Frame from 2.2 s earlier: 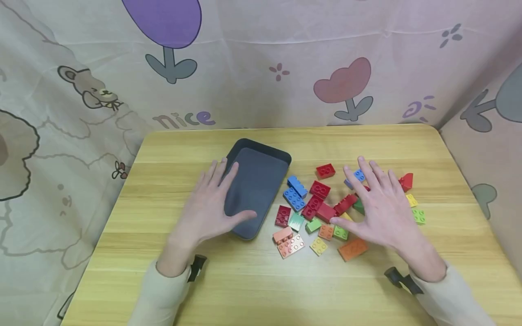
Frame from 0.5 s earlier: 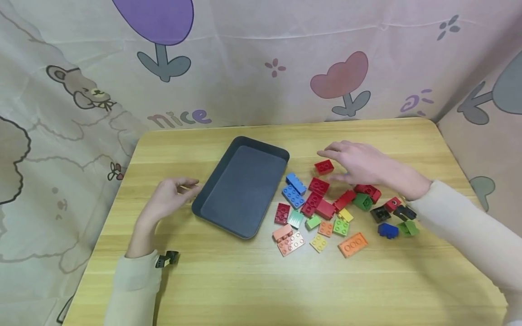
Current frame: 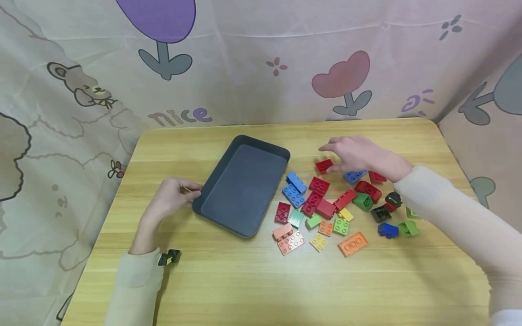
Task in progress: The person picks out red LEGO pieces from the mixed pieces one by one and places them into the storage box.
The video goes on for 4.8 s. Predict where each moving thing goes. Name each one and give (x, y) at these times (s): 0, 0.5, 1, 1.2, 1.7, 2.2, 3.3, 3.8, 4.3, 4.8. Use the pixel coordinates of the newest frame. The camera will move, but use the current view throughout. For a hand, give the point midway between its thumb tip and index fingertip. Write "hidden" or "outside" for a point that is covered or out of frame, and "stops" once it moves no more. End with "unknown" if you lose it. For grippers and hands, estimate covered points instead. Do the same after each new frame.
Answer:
red LEGO brick: (324, 167) (324, 167) (324, 167) (324, 167) (324, 167) (325, 166) (313, 155) (298, 155) (284, 153) (269, 151)
right hand: (320, 162) (320, 163) (317, 168) (318, 169) (319, 170) (319, 169) (308, 160) (291, 159) (278, 157) (262, 155)

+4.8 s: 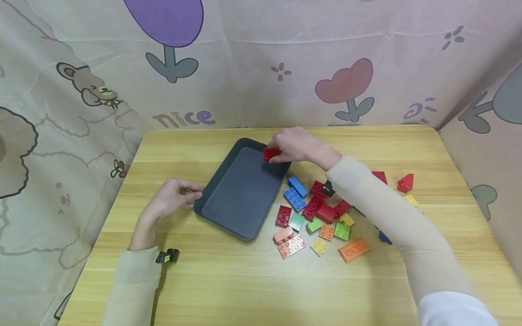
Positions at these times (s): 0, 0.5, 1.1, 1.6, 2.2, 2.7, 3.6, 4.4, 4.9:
red LEGO brick: (272, 155) (259, 152) (249, 153) stops
right hand: (264, 158) (253, 155) (244, 157) (242, 157) (242, 157) (240, 155) (259, 147) (291, 153) (306, 172)

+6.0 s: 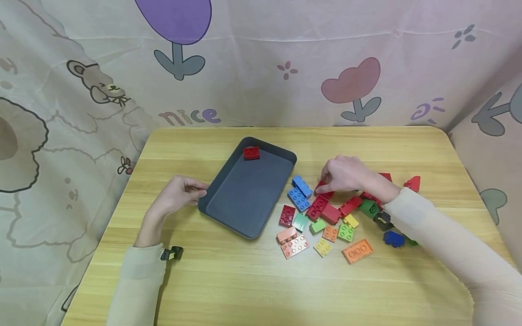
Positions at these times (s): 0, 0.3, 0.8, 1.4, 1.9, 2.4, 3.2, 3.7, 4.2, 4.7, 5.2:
red LEGO brick: (325, 190) (325, 190) (325, 190) (323, 179) (313, 168) (300, 161) (283, 153) (275, 153) (268, 155) stops
right hand: (316, 189) (316, 191) (316, 190) (315, 181) (306, 172) (292, 165) (275, 157) (267, 156) (265, 158) stops

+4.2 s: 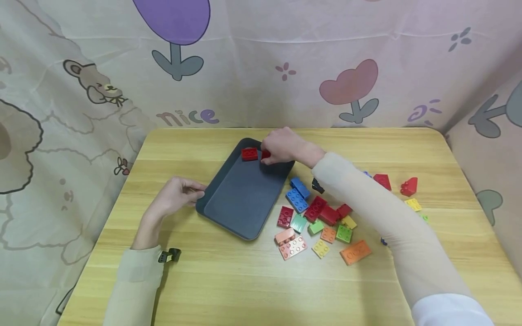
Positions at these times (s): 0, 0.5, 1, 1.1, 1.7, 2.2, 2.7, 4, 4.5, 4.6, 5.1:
right hand: (263, 159) (264, 159) (261, 162) (261, 161) (259, 159) (259, 158) (261, 153) (289, 144) (313, 141) (319, 142) (341, 146)

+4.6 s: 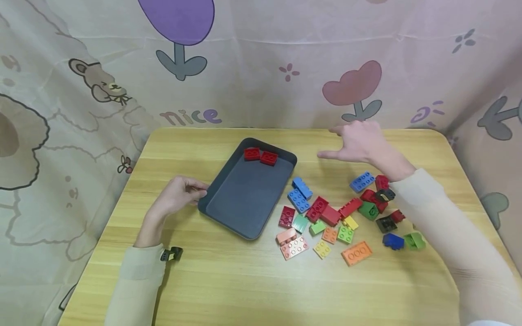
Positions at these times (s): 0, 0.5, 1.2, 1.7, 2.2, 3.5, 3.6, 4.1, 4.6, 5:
red LEGO brick: (382, 182) (382, 182) (382, 182) (382, 182) (383, 182) (385, 174) (383, 173) (375, 169) (363, 164) (351, 161)
right hand: (321, 142) (344, 147) (368, 167) (375, 179) (379, 184) (381, 177) (379, 176) (370, 172) (358, 167) (345, 164)

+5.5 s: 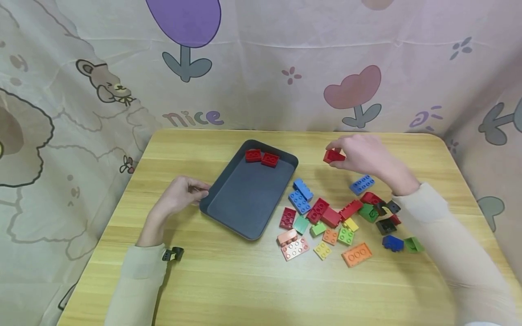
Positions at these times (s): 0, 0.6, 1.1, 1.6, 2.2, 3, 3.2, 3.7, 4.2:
red LEGO brick: (334, 157) (314, 155) (300, 153) (289, 157) (284, 162) stops
right hand: (326, 160) (306, 158) (291, 156) (280, 159) (276, 166) stops

